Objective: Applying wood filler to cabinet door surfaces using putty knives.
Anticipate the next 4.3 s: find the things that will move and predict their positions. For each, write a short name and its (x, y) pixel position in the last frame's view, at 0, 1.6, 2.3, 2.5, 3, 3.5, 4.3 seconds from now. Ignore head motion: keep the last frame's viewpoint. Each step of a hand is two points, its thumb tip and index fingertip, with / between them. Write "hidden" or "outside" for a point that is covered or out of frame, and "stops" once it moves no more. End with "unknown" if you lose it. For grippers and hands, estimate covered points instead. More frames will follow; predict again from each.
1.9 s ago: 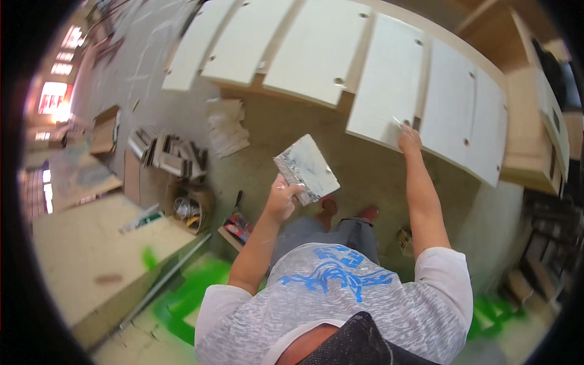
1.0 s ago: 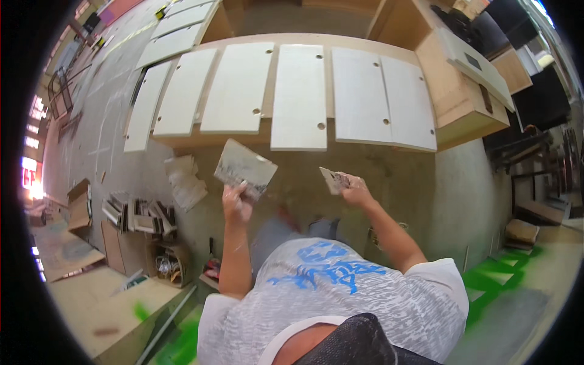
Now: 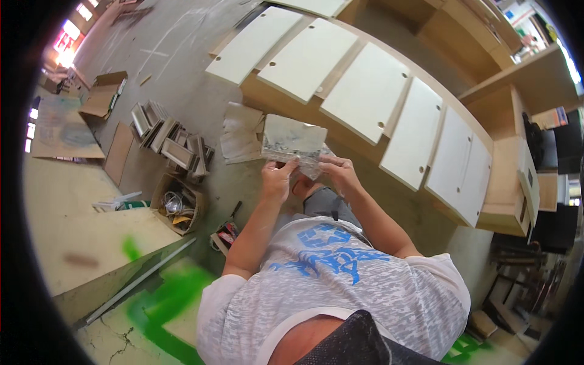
large wide putty knife: (294, 140) (307, 95) (313, 126) (315, 136) (316, 129) (354, 177) (360, 198)
small putty knife: (310, 165) (319, 105) (321, 141) (321, 150) (328, 144) (363, 197) (373, 216)
narrow white cabinet door: (253, 44) (244, 48) (240, 46) stops
medium white cabinet door: (308, 58) (308, 58) (303, 55) (307, 59) (290, 58) stops
left hand: (295, 157)/(290, 150) (209, 91)/(216, 90) (274, 96)/(275, 101) (277, 99)/(279, 102) (261, 101)/(262, 103) (314, 133)/(309, 132) (326, 126)/(324, 125)
right hand: (322, 164)/(317, 158) (315, 105)/(316, 106) (318, 141)/(318, 144) (318, 151)/(316, 153) (323, 147)/(323, 148) (359, 197)/(358, 197) (368, 218)/(368, 218)

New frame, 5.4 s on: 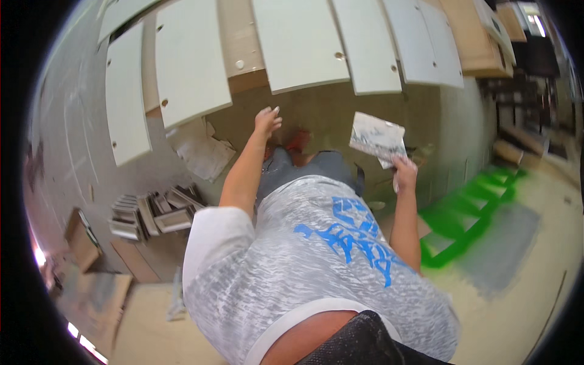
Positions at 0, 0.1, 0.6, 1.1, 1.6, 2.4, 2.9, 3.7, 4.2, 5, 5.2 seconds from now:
large wide putty knife: (377, 137) (377, 135) (371, 136) (392, 122) (422, 154) (396, 149) (346, 139) (339, 169) (345, 177) (327, 199) (324, 187)
small putty knife: (392, 160) (390, 158) (374, 161) (391, 144) (422, 174) (396, 168) (384, 163) (364, 182) (363, 182) (342, 167) (354, 178)
left hand: (283, 109)/(279, 108) (292, 125)/(290, 126) (325, 147)/(322, 142) (359, 146)/(359, 141) (395, 116)/(392, 119) (384, 160)/(385, 155) (343, 151)/(338, 138) (336, 184)/(332, 166) (337, 192)/(339, 171) (317, 203)/(321, 182) (320, 198)/(322, 177)
right hand: (395, 157)/(393, 155) (393, 154)/(391, 151) (384, 157)/(380, 152) (398, 144)/(396, 140) (427, 174)/(424, 171) (402, 168)/(400, 165) (388, 168)/(393, 160) (372, 188)/(380, 177) (372, 186)/(378, 174) (351, 171)/(354, 161) (361, 180)/(364, 169)

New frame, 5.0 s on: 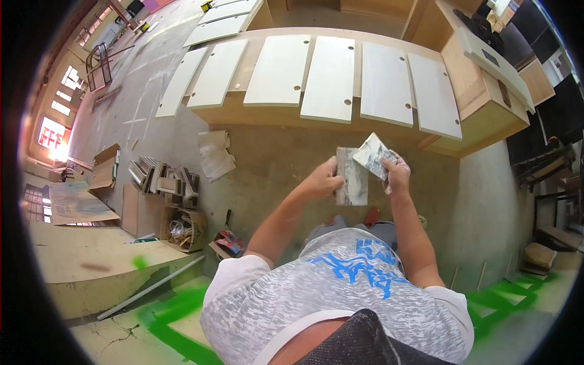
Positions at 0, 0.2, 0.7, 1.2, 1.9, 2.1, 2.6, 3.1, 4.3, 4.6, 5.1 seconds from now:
large wide putty knife: (352, 178) (350, 158) (352, 158) (355, 136) (367, 142) (369, 147) (361, 127) (371, 134) (365, 146) (372, 160) (368, 163)
small putty knife: (374, 156) (386, 164) (378, 166) (403, 178) (421, 149) (414, 152) (401, 136) (396, 153) (382, 191) (390, 175) (407, 176)
left hand: (340, 178)/(348, 157) (344, 169)/(349, 147) (341, 165)/(352, 147) (355, 131)/(362, 134) (363, 143)/(360, 131) (367, 146)/(360, 133) (358, 135)/(352, 123) (369, 137)/(366, 127) (362, 149)/(358, 137) (364, 158)/(371, 148) (367, 164)/(359, 150)
right hand: (383, 159)/(387, 152) (394, 165)/(397, 155) (388, 166)/(390, 158) (411, 186)/(408, 174) (420, 160)/(426, 151) (404, 161)/(416, 150) (392, 152)/(399, 138) (393, 165)/(396, 150) (392, 180)/(390, 175) (394, 174)/(394, 169) (400, 183)/(408, 170)

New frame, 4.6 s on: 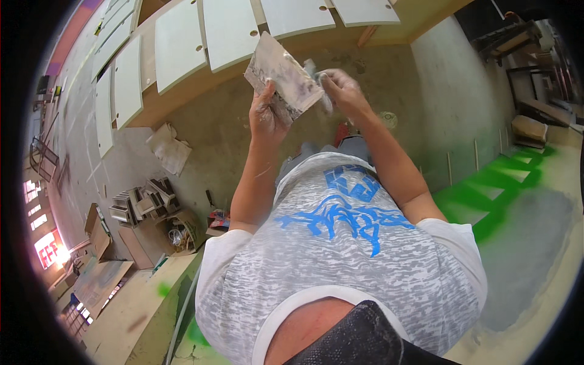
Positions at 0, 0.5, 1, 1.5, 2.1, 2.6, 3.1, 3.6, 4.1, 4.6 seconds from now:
large wide putty knife: (283, 79) (281, 85) (240, 76) (261, 85) (257, 117) (280, 136) (283, 194) (238, 232) (233, 234) (251, 246)
small putty knife: (318, 86) (333, 79) (330, 75) (305, 101) (287, 103) (298, 78) (264, 162) (256, 213) (268, 203) (244, 155)
left hand: (269, 83)/(277, 67) (278, 87)/(265, 77) (242, 78)/(232, 71) (261, 90)/(254, 81) (256, 114)/(253, 105) (267, 138)/(268, 132) (270, 189)/(281, 181) (247, 232)/(237, 233) (229, 244)/(229, 239) (244, 257)/(243, 251)
right hand: (321, 83)/(322, 77) (327, 91)/(332, 72) (336, 71)/(335, 63) (311, 86)/(308, 88) (288, 89)/(285, 91) (298, 65)/(293, 68) (265, 145)/(260, 148) (260, 209)/(246, 196) (255, 193)/(252, 190) (230, 146)/(230, 141)

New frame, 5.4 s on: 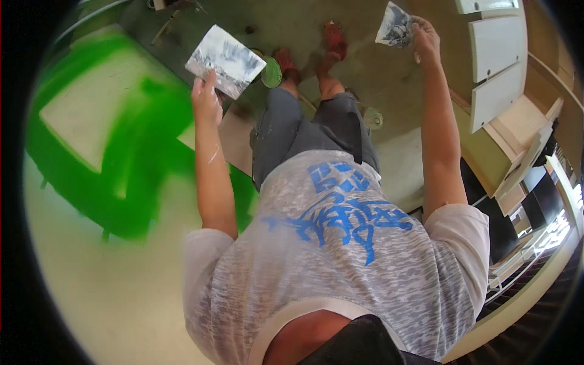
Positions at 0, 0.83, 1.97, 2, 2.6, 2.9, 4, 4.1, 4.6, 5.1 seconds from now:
large wide putty knife: (225, 61) (241, 114) (251, 123) (252, 122) (255, 119) (260, 119) (254, 124) (262, 120) (261, 121) (255, 121)
small putty knife: (395, 26) (304, 48) (298, 15) (298, 15) (300, 5) (297, 7) (300, 29) (310, 21) (316, 10) (288, 25)
left hand: (210, 71)/(212, 66) (225, 115)/(238, 110) (233, 125)/(245, 119) (233, 124)/(245, 119) (240, 121)/(249, 117) (244, 122)/(252, 121) (241, 126)/(250, 122) (246, 122)/(257, 119) (247, 123)/(258, 120) (241, 124)/(250, 121)
right hand: (412, 23)/(408, 18) (305, 35)/(311, 34) (298, 10)/(304, 6) (300, 10)/(306, 6) outside outside (310, 25)/(314, 21) (315, 19)/(319, 16) outside (292, 16)/(295, 15)

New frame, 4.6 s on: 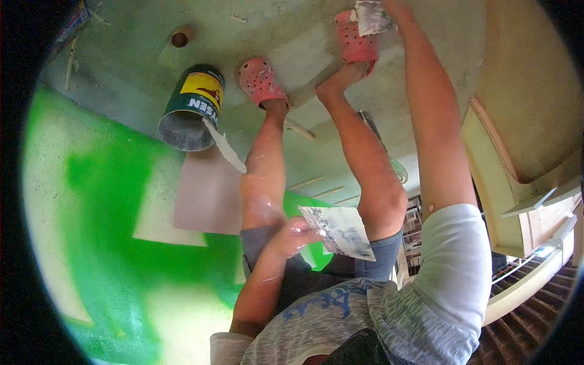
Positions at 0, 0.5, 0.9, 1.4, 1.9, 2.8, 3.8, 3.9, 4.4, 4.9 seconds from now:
large wide putty knife: (339, 232) (331, 232) (334, 233) (333, 233) (335, 226) (333, 233) outside outside hidden (521, 348)
small putty knife: (372, 17) (335, 33) (347, 31) (346, 34) (346, 40) (346, 36) (482, 334) outside (492, 330) (504, 315)
left hand: (321, 234)/(331, 225) (313, 235)/(321, 227) (315, 234)/(324, 226) (315, 234)/(324, 226) (316, 232)/(325, 221) (317, 234)/(326, 227) outside outside unknown
right hand: (382, 3)/(387, 3) (345, 22)/(346, 19) (356, 31)/(361, 25) (359, 31)/(371, 33) (359, 35)/(365, 37) (357, 34)/(366, 32) (475, 329)/(494, 326) (458, 364)/outside (480, 316)/(496, 323) (505, 312)/(510, 307)

